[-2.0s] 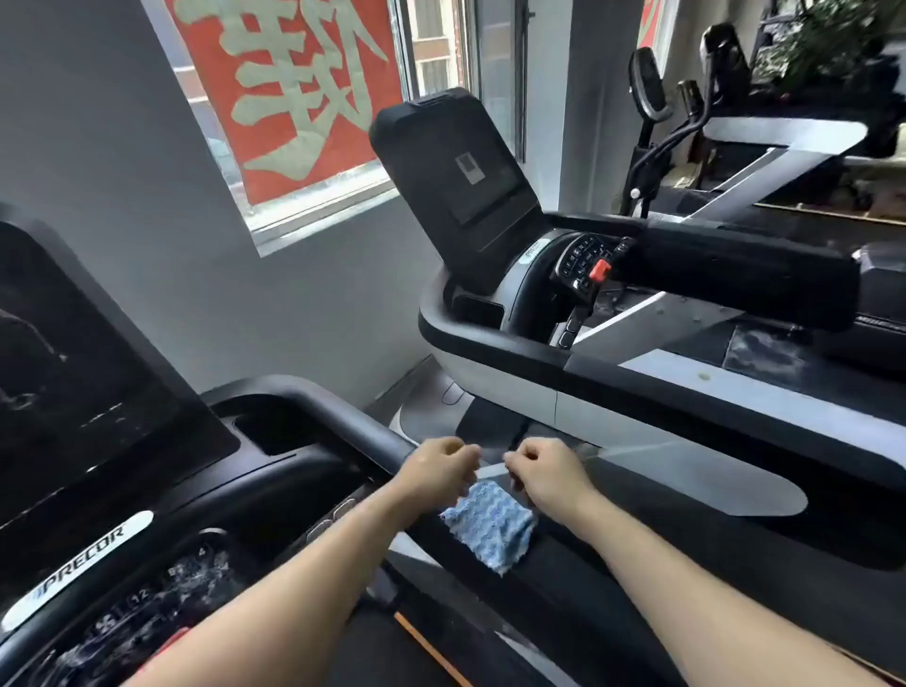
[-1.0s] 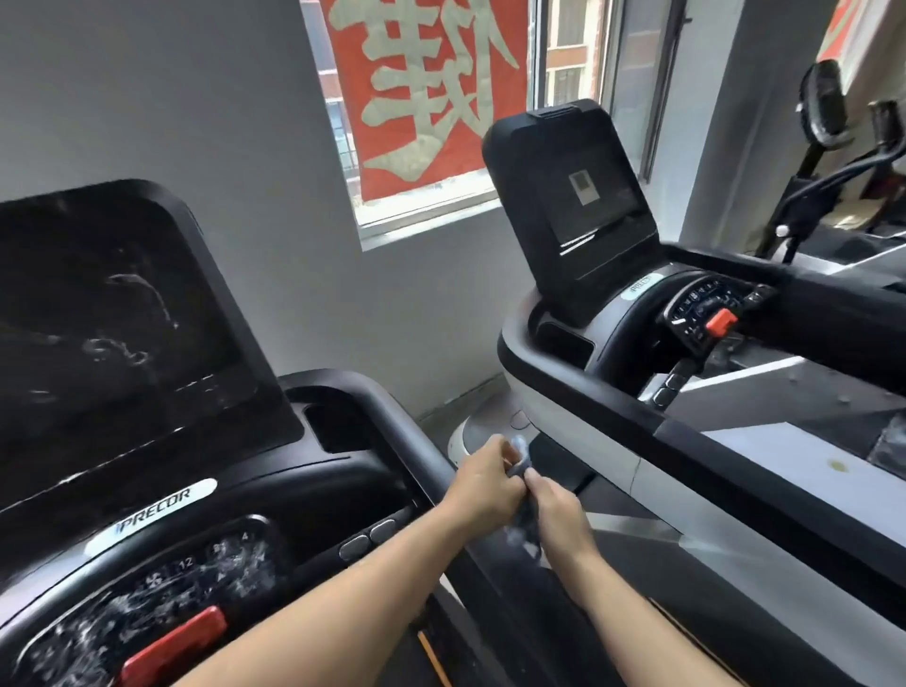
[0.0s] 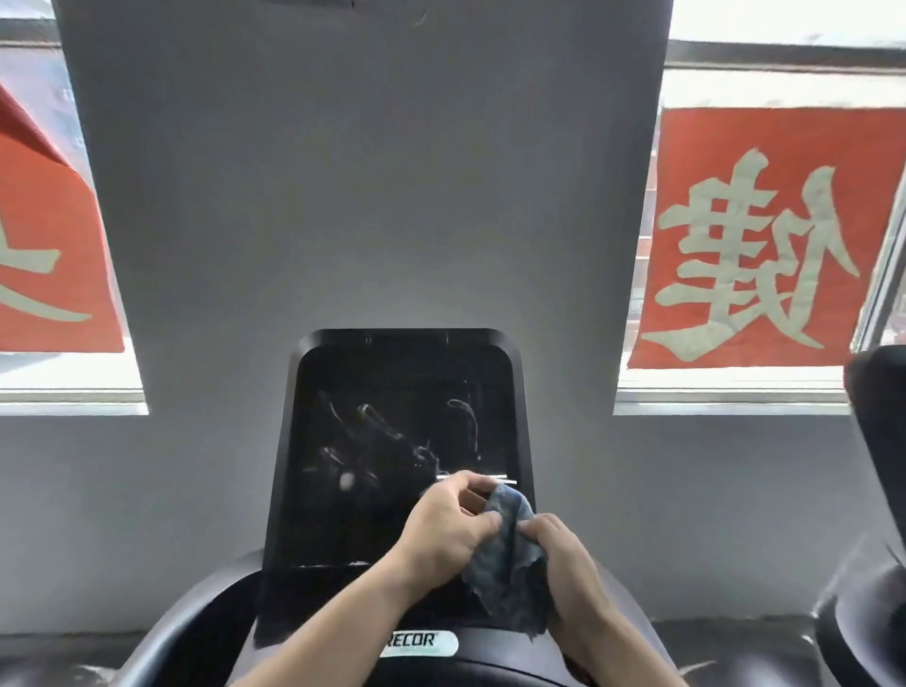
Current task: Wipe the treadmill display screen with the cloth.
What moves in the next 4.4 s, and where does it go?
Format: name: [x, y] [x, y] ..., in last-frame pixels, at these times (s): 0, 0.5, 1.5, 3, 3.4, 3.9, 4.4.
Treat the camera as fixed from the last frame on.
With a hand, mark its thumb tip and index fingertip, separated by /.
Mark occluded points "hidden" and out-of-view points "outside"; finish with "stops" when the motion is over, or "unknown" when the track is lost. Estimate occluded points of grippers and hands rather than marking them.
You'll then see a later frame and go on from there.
blue patterned cloth: [507, 559] [454, 451] [485, 367] [460, 377] [468, 373] [467, 377] [480, 367]
left hand: [500, 520]/[502, 496] [457, 428]/[461, 408] [409, 396]/[412, 372] [413, 409]/[412, 373] [401, 391]/[406, 359] [358, 362]/[354, 335] [357, 361]/[354, 333]
right hand: [518, 527]/[506, 542] [477, 432]/[475, 419] [492, 392]/[489, 380] [474, 406]/[469, 381] [475, 391]/[480, 379] [482, 403]/[479, 380] [496, 391]/[492, 368]

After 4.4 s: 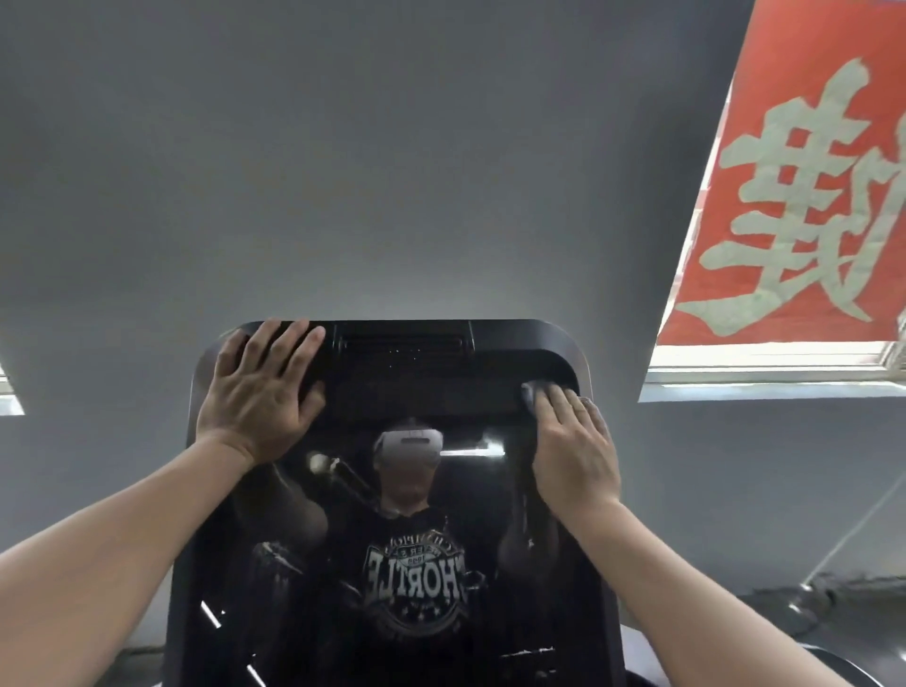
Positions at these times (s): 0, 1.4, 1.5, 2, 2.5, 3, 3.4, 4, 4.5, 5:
blue patterned cloth: [537, 397] [534, 397] [517, 421] [513, 439] [536, 443] [543, 443] [510, 468] [520, 486] [513, 502] [524, 509]
right hand: [562, 436]/[548, 389] [536, 439]/[525, 391] [514, 469]/[494, 419] [517, 493]/[493, 436] [529, 498]/[512, 436] [531, 496]/[529, 435] [517, 533]/[495, 469] [540, 539]/[521, 477] [520, 571]/[497, 504] [519, 573]/[506, 507]

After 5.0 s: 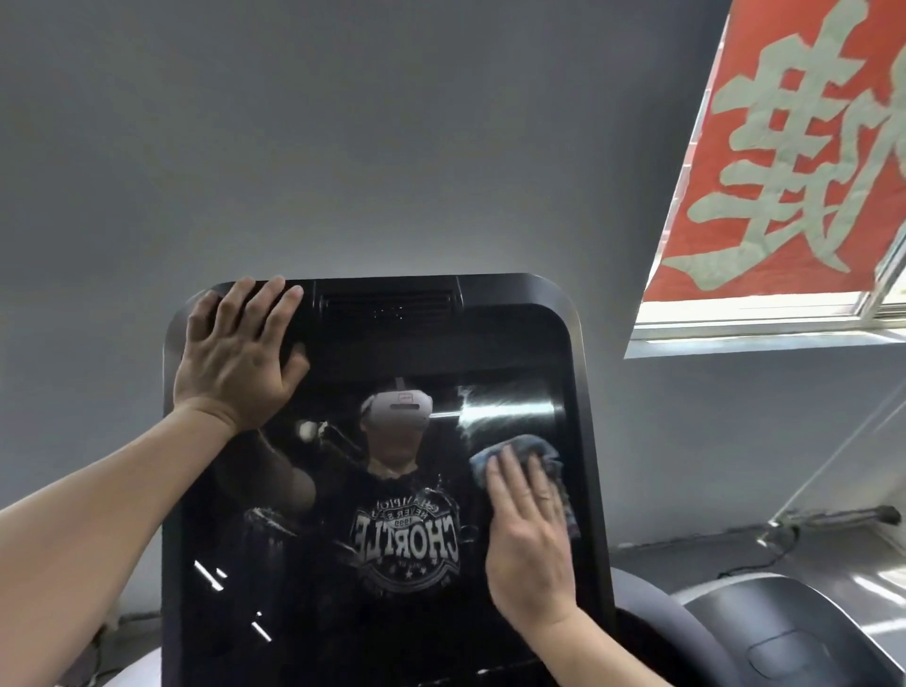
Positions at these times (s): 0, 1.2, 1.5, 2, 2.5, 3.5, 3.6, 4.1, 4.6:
blue patterned cloth: [518, 463] [534, 480] [533, 477] [547, 506] [560, 508] [536, 552] [564, 539] [534, 574] [545, 602]
left hand: [295, 345]/[283, 286] [296, 347]/[283, 286] [297, 347]/[283, 285] [298, 348]/[287, 289] [332, 427]/[308, 355] [334, 482]/[315, 375] stops
right hand: [514, 524]/[500, 462] [517, 549]/[516, 480] [526, 544]/[517, 477] [542, 583]/[533, 504] [565, 576]/[550, 498] [545, 664]/[521, 569] [574, 649]/[553, 556] [554, 671]/[529, 594] outside/[538, 619]

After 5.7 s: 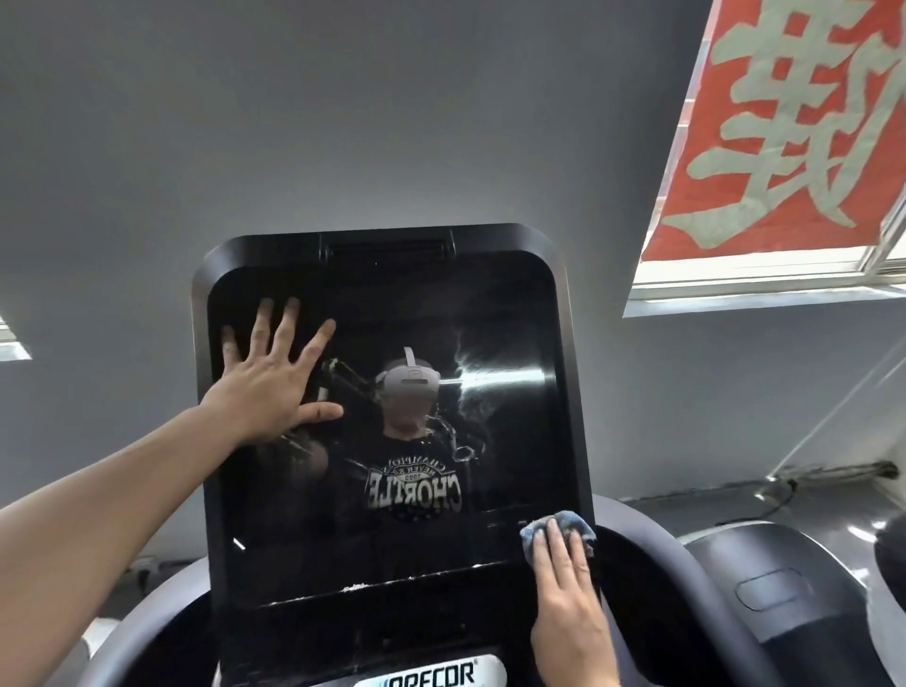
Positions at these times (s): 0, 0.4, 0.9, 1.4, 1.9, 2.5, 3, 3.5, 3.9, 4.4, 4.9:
blue patterned cloth: [558, 533] [509, 541] [562, 514] [520, 484] [477, 348] [466, 294] [447, 324] [444, 327] [454, 323] [420, 373] [435, 389]
right hand: [562, 606]/[545, 548] [517, 609]/[501, 554] [567, 576]/[556, 516] [536, 440]/[497, 459] [497, 341]/[490, 307] [476, 335]/[454, 293] [463, 368]/[425, 332] [452, 376]/[419, 330] [472, 361]/[441, 323] [444, 407]/[402, 378] [451, 426]/[410, 391]

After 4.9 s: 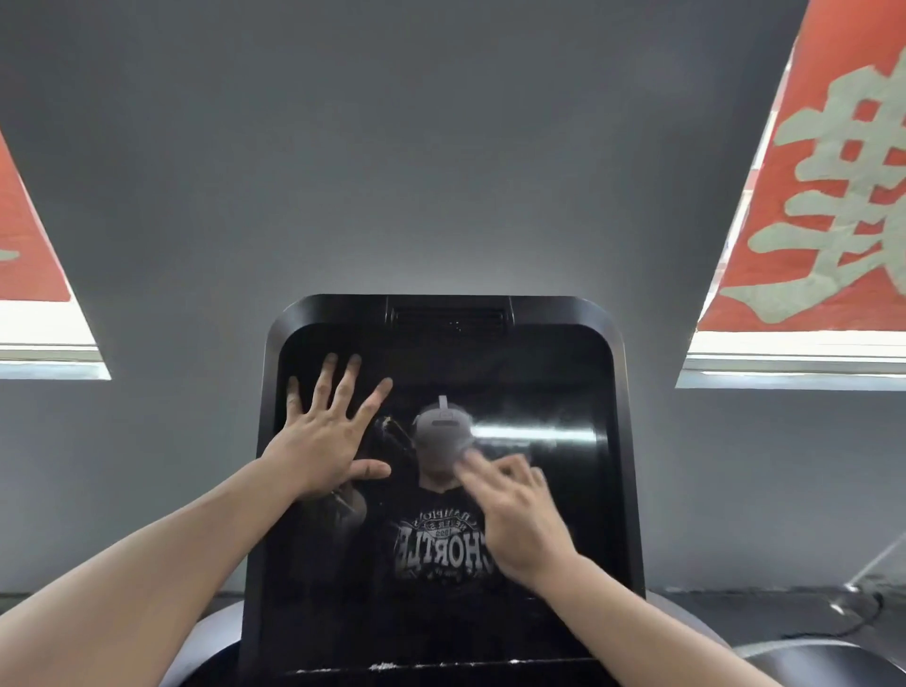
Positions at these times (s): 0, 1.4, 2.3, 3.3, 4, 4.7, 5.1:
blue patterned cloth: [486, 459] [498, 459] [490, 501] [470, 563] [520, 563] [546, 595] [547, 618]
right hand: [499, 501]/[460, 458] [484, 503]/[474, 462] [494, 557]/[462, 512] [493, 625]/[453, 583] [531, 621]/[495, 581] [550, 668]/[525, 610] outside/[516, 632]

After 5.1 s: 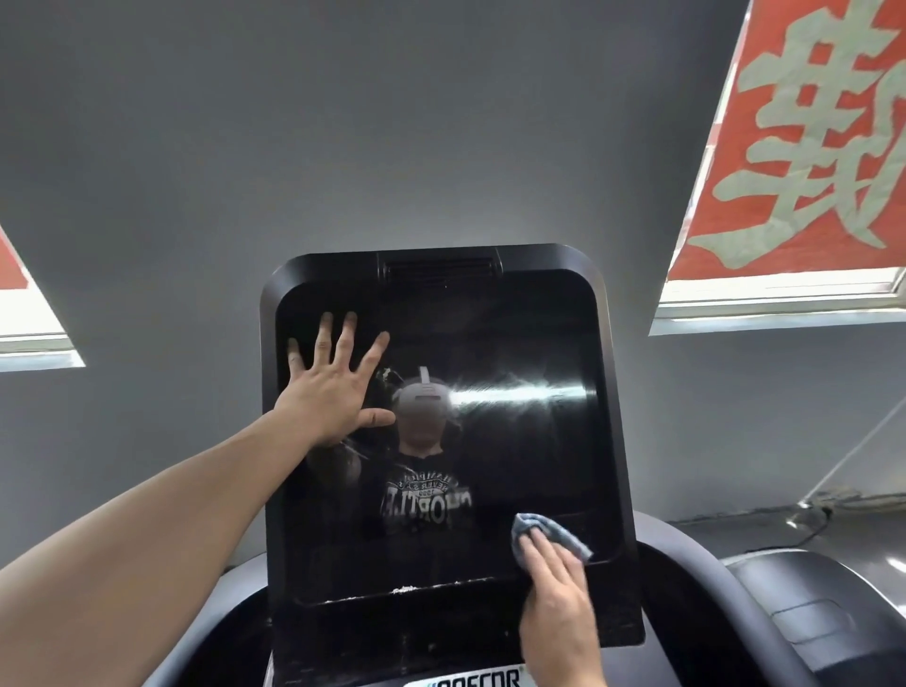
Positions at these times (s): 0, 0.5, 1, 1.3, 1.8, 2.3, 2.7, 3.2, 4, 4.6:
blue patterned cloth: [546, 535] [479, 555] [524, 539] [490, 544] [469, 532] [466, 458] [454, 370] [418, 358] [432, 319] [432, 344]
right hand: [535, 609]/[520, 549] [486, 621]/[470, 570] [525, 594]/[518, 547] [494, 601]/[484, 560] [476, 569]/[463, 550] [474, 403]/[444, 432] [465, 358]/[460, 348] [427, 370]/[428, 355] [450, 348]/[433, 310] [434, 385]/[413, 349]

